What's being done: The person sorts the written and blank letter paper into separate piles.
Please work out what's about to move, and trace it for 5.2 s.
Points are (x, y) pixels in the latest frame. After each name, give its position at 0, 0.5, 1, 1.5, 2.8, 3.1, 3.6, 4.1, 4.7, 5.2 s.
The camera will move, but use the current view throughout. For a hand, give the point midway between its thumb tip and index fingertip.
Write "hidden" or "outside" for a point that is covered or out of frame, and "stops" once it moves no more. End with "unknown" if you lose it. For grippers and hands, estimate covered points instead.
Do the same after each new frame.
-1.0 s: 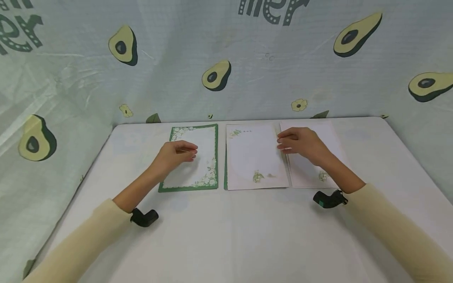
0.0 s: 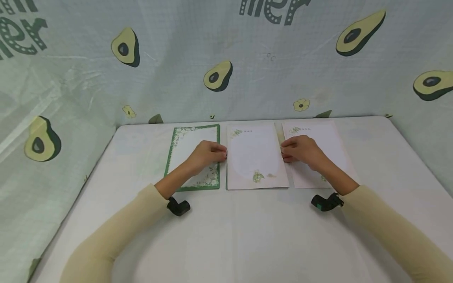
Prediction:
pink floral letter paper: (256, 156) (254, 156) (254, 155) (254, 155) (261, 144) (265, 143) (271, 141) (280, 140) (281, 140) (287, 139)
left hand: (224, 153) (223, 151) (226, 150) (225, 150) (230, 142) (233, 139) (239, 137) (246, 136) (249, 137) (256, 137)
right hand: (279, 149) (277, 148) (275, 147) (276, 145) (287, 137) (290, 135) (297, 135) (304, 134) (308, 135) (311, 134)

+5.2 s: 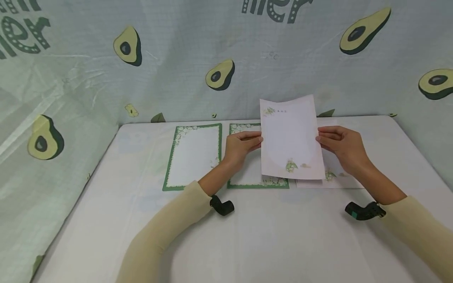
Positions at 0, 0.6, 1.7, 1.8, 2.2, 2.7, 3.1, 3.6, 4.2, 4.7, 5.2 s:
pink floral letter paper: (290, 138) (305, 136) (324, 142) (323, 142) (321, 146) (320, 147) (320, 147) (321, 149) stops
left hand: (258, 136) (271, 138) (292, 142) (292, 143) (290, 146) (288, 146) (289, 146) (288, 147) (289, 151) (276, 144) (220, 143)
right hand: (314, 134) (329, 132) (349, 136) (348, 135) (343, 138) (343, 139) (343, 140) (343, 144) (344, 148) (349, 147) (332, 148)

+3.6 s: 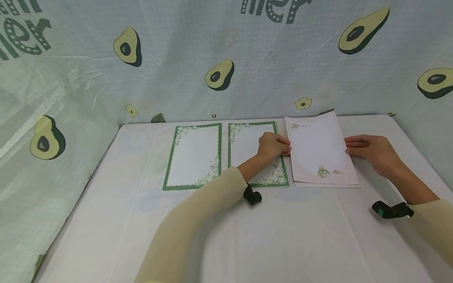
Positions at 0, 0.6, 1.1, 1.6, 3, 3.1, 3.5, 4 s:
left hand: (288, 146) (289, 150) (275, 144) (220, 143) (225, 152) (226, 152) stops
right hand: (342, 144) (343, 148) (349, 146) (331, 148) (280, 147) stops

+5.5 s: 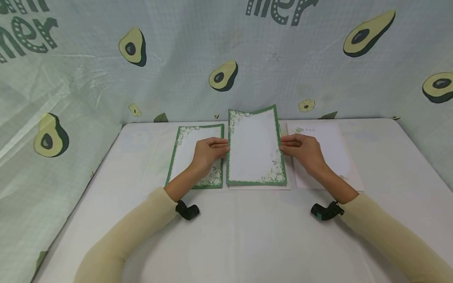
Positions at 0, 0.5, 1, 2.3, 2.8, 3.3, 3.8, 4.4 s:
green-bordered letter paper: (255, 148) (251, 144) (246, 142) (242, 142) (238, 141) (234, 141) (230, 141) (226, 140)
left hand: (225, 144) (220, 143) (216, 143) (211, 142) (208, 142) (205, 142) (201, 142) (195, 142)
right hand: (277, 144) (274, 142) (271, 142) (266, 142) (263, 142) (260, 142) (255, 142) (250, 141)

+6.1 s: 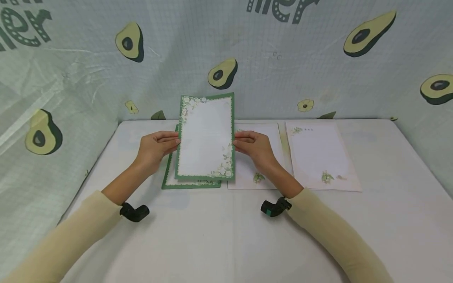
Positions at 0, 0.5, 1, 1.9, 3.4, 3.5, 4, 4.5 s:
green-bordered letter paper: (206, 138) (204, 136) (201, 138) (197, 140) (196, 150) stops
left hand: (176, 137) (174, 137) (170, 139) (168, 140) (168, 148) stops
right hand: (232, 139) (228, 139) (225, 140) (221, 142) (216, 147) stops

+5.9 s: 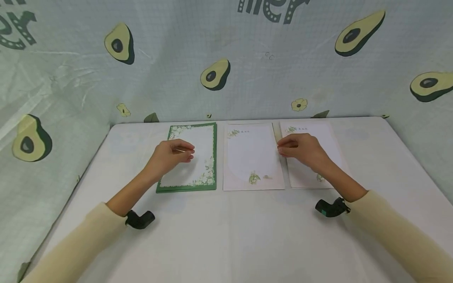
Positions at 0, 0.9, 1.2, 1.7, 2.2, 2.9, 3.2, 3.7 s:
left hand: (190, 152) (217, 151) stops

